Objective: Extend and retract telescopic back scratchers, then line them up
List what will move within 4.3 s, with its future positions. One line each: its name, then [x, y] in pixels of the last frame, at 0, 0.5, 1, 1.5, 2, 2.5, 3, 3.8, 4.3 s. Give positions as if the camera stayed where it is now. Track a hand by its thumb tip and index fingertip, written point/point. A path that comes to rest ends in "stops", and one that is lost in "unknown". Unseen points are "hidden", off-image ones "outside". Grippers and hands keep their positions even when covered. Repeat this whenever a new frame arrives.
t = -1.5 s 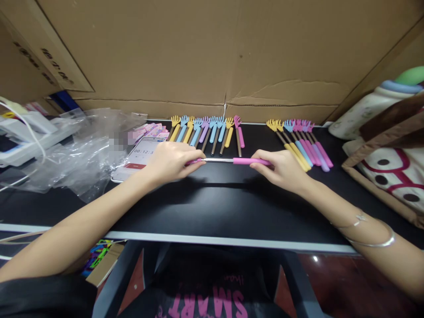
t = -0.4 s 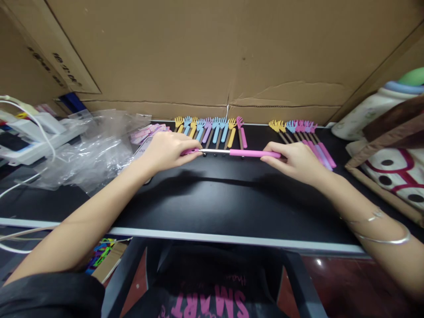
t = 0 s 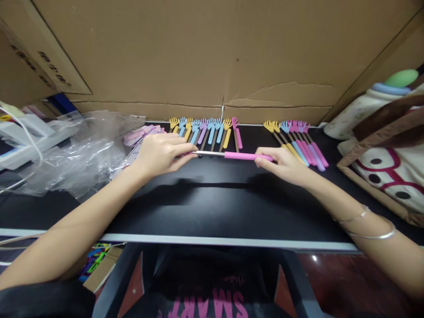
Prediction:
pink back scratcher with handle: [224, 155] [226, 159] [227, 158] [227, 161] [229, 166] [228, 170] stops
left hand: [195, 153]/[191, 152] [200, 158]/[195, 156] [201, 160]/[200, 154] [193, 164]/[193, 156] [195, 171]/[196, 162] [196, 173]/[197, 163] [193, 173]/[198, 165] [190, 174]/[194, 163] [191, 174]/[194, 164]
right hand: [253, 160]/[261, 167] [253, 163]/[268, 171] [253, 160]/[256, 168] [260, 167]/[260, 164] [265, 172]/[264, 173] [263, 176]/[264, 176] stops

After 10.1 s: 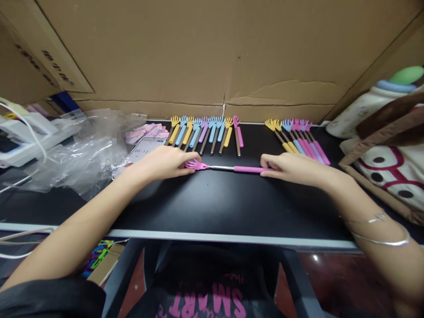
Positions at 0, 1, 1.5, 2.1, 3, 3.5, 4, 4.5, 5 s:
pink back scratcher with handle: [230, 168] [230, 168] [231, 167] [230, 169] [230, 169] [233, 170] [235, 170] [242, 176] [256, 183]
left hand: [193, 168]/[197, 162] [195, 168]/[196, 161] [195, 167]/[196, 160] [193, 171]/[196, 162] [193, 171]/[196, 161] [195, 173]/[198, 162] [199, 175]/[198, 161] [203, 181]/[207, 169] [204, 181]/[207, 170]
right hand: [261, 174]/[270, 171] [261, 173]/[269, 171] [262, 174]/[269, 171] [263, 173]/[269, 171] [262, 174]/[271, 169] [252, 174]/[256, 172] [254, 172]/[255, 171] [249, 179]/[246, 178] [262, 184]/[259, 183]

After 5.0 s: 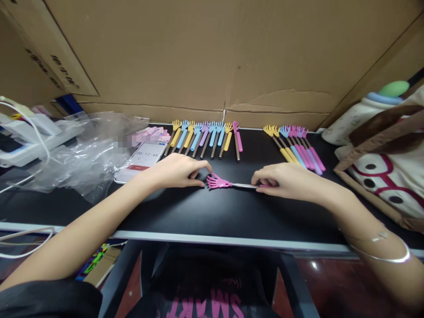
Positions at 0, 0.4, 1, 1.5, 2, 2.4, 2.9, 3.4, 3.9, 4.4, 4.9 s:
pink back scratcher with handle: [254, 186] [282, 194] [291, 186] [277, 168] [268, 155] [267, 150] stops
right hand: [260, 188]/[257, 187] [287, 197]/[284, 196] [293, 186]/[294, 183] [274, 167]/[273, 167] [266, 154]/[265, 155] [263, 148]/[263, 147] [266, 146]/[265, 147] [266, 146]/[265, 146] [266, 145]/[264, 145] [266, 143]/[264, 144] [268, 141]/[266, 143]

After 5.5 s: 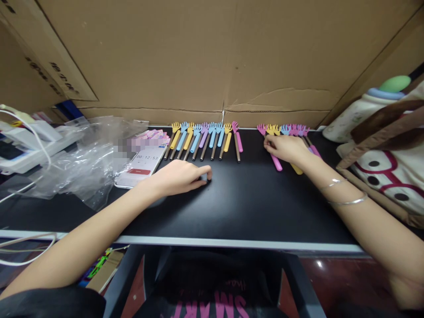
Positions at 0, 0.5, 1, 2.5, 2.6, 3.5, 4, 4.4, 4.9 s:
pink scratcher claw on metal rod: [237, 141] [237, 141] [237, 141] [244, 160] [244, 161] [248, 170] [250, 188] [238, 200] [233, 186]
pink handle sleeve: [240, 142] [240, 142] [240, 142] [250, 153] [251, 157] [251, 164] [251, 182] [239, 195] [236, 183]
right hand: [267, 146]/[267, 146] [267, 144]/[265, 145] [258, 148]/[256, 150] [240, 161]/[242, 162] [243, 157]/[243, 160] [246, 171]/[250, 166] [250, 193]/[249, 190] [242, 207]/[235, 206] [241, 192]/[243, 186]

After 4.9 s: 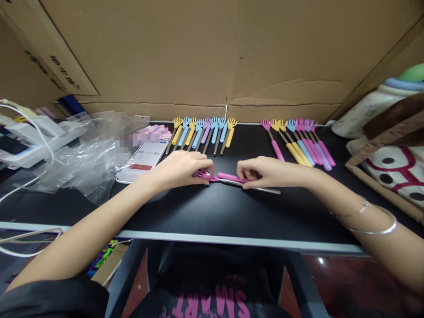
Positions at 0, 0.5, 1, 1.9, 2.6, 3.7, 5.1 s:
pink scratcher claw on metal rod: [235, 183] [211, 171] [204, 171] [205, 154] [201, 155] [201, 154] [198, 152]
pink handle sleeve: [238, 179] [248, 170] [254, 168] [261, 149] [257, 155] [255, 160] [255, 161]
left hand: [210, 180]/[209, 174] [191, 173]/[190, 166] [213, 175]/[212, 168] [222, 156]/[223, 151] [216, 156]/[215, 150] stops
right hand: [244, 188]/[246, 183] [256, 173]/[257, 171] [251, 173]/[251, 166] [251, 151]/[252, 150] [244, 157]/[248, 158] [241, 161]/[247, 160] [240, 161]/[242, 162]

